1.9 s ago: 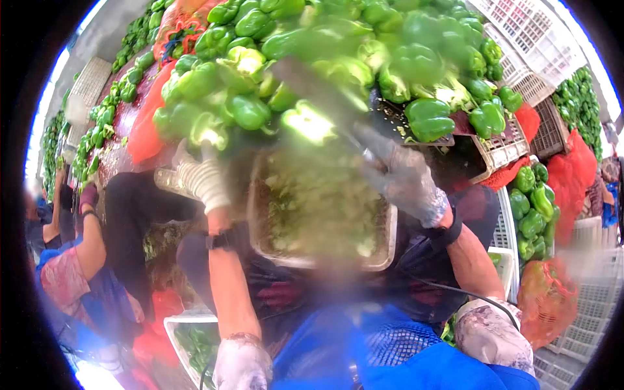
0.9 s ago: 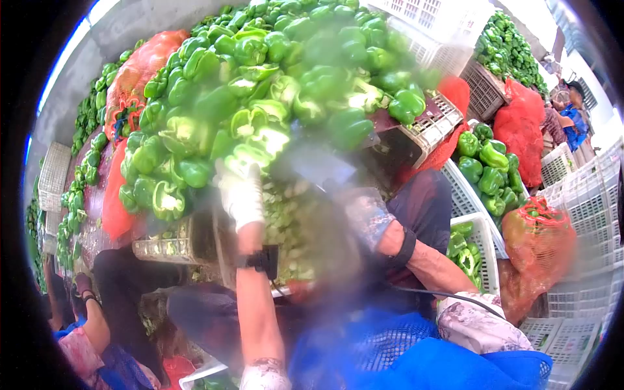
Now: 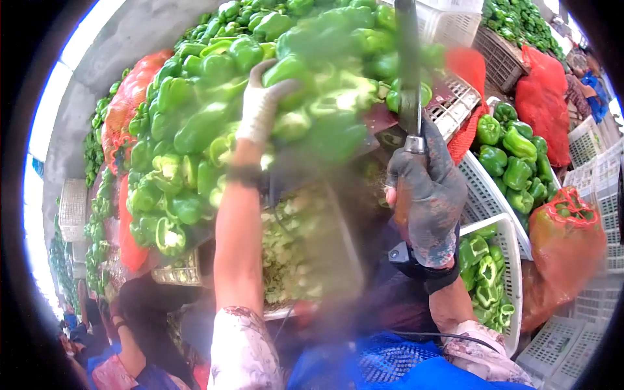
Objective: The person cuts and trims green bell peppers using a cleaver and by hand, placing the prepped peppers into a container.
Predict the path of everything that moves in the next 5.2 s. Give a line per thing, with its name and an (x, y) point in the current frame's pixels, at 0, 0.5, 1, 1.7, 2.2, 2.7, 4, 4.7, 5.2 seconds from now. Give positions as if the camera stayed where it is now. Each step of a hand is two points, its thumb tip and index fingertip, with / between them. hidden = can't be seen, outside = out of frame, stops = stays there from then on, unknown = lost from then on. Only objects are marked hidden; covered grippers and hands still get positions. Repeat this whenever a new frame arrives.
cleaver with wooden handle: (409, 68) (296, 152) (268, 146) (305, 176) (266, 211) (310, 174) (310, 163) (313, 170) (310, 183)
green bell pepper: (290, 78) (277, 151) (288, 159) (277, 156) (172, 135) hidden hidden hidden hidden
green bell pepper: hidden hidden hidden hidden hidden (217, 64) (293, 178) (286, 178) hidden
left hand: (296, 86)/(281, 62) (267, 146)/(254, 156) (272, 167)/(267, 176) (284, 160)/(268, 165) (174, 142)/(165, 153) (228, 67)/(206, 51) (299, 195)/(278, 171) (280, 199)/(262, 182) (171, 140)/(166, 131)
right hand: (401, 157)/(418, 113) (332, 215)/(333, 176) (321, 230)/(309, 188) (333, 230)/(327, 192) (300, 250)/(277, 218) (327, 222)/(328, 185) (346, 233)/(346, 193) (332, 230)/(331, 197) (338, 236)/(332, 200)

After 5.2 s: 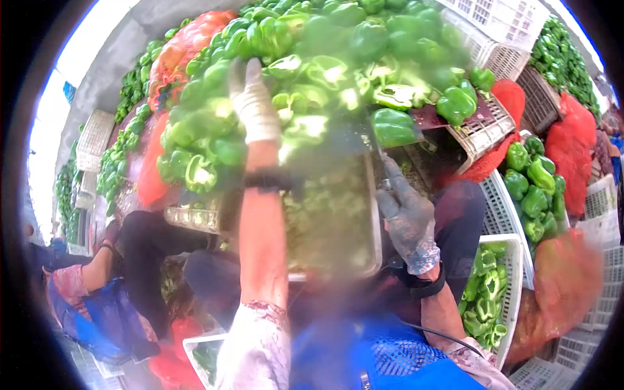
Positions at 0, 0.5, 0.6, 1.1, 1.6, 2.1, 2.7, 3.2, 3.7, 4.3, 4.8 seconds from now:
cleaver with wooden handle: (373, 141) (346, 129) (347, 131) (349, 124) (349, 133) (403, 111) (426, 115) (336, 159) (301, 157) (230, 165) (251, 142)
large green bell pepper: hidden hidden hidden hidden hidden (362, 20) (362, 30) (261, 189) (265, 159) stops
left hand: (256, 70)/(247, 64) (327, 124)/(307, 101) (322, 122)/(304, 105) (272, 94)/(265, 64) (262, 98)/(256, 72) (366, 35)/(361, 19) (358, 22)/(357, 12) (248, 183)/(247, 163) (249, 167)/(236, 163) (250, 173)/(240, 165) (250, 177)/(240, 168)
right hand: (385, 194)/(388, 161) (367, 191)/(371, 160) (370, 192)/(374, 161) (370, 195)/(374, 162) (371, 200)/(371, 167) (403, 183)/(409, 149) (419, 185)/(431, 154) (362, 210)/(358, 180) (336, 202)/(328, 172) (283, 201)/(269, 168) (292, 182)/(287, 157)

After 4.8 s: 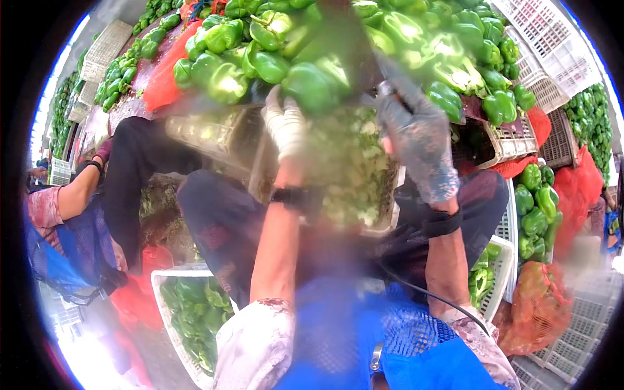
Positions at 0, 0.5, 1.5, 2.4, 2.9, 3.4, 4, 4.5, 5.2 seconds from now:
cleaver with wooden handle: (353, 44) (331, 108) (439, 41) (445, 31) (441, 28) (441, 28) (441, 28) (449, 33) (488, 37)
large green bell pepper: (312, 88) (301, 86) (324, 81) (311, 66) (315, 66) (320, 57) (317, 61) (318, 57) (318, 65)
round green bell pepper: hidden hidden hidden hidden hidden (446, 22) (449, 51) hidden hidden
left hand: (291, 96)/(282, 84) (286, 94)/(280, 85) (340, 76)/(284, 76) (336, 68)/(284, 58) (336, 70)/(288, 55) (337, 62)/(293, 42) (334, 63)/(290, 46) (338, 65)/(291, 40) (454, 124)/(466, 118)
right hand: (374, 103)/(372, 78) (327, 126)/(324, 98) (427, 86)/(438, 63) (453, 49)/(462, 46) (466, 24)/(474, 17) (458, 20)/(460, 16) (474, 37)/(483, 32) (425, 75)/(438, 55) (490, 74)/(495, 62)

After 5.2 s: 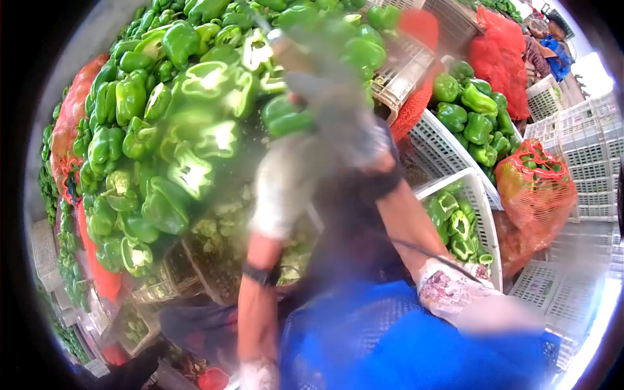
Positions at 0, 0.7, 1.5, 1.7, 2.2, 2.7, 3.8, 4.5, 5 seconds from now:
cleaver with wooden handle: (261, 23) (406, 25) (405, 28) (334, 16) (231, 48) (374, 9) (234, 25) (373, 5) (326, 7)
green bell pepper: hidden hidden (331, 49) (267, 44) hidden hidden hidden hidden hidden
green bell pepper: hidden hidden hidden hidden hidden outside (187, 16) (245, 133) (254, 135)
left hand: (305, 156)/(312, 139) (324, 87)/(332, 67) (343, 70)/(329, 37) (284, 62)/(244, 34) (162, 54)/(148, 52) outside outside (256, 128)/(224, 107) (273, 144)/(245, 114)
right hand: (291, 75)/(296, 42) (414, 91)/(432, 62) (411, 119)/(426, 82) (363, 108)/(378, 56) (264, 89)/(263, 70) (360, 59)/(373, 45) (239, 33)/(242, 13) (370, 41)/(380, 25) (341, 46)/(337, 26)

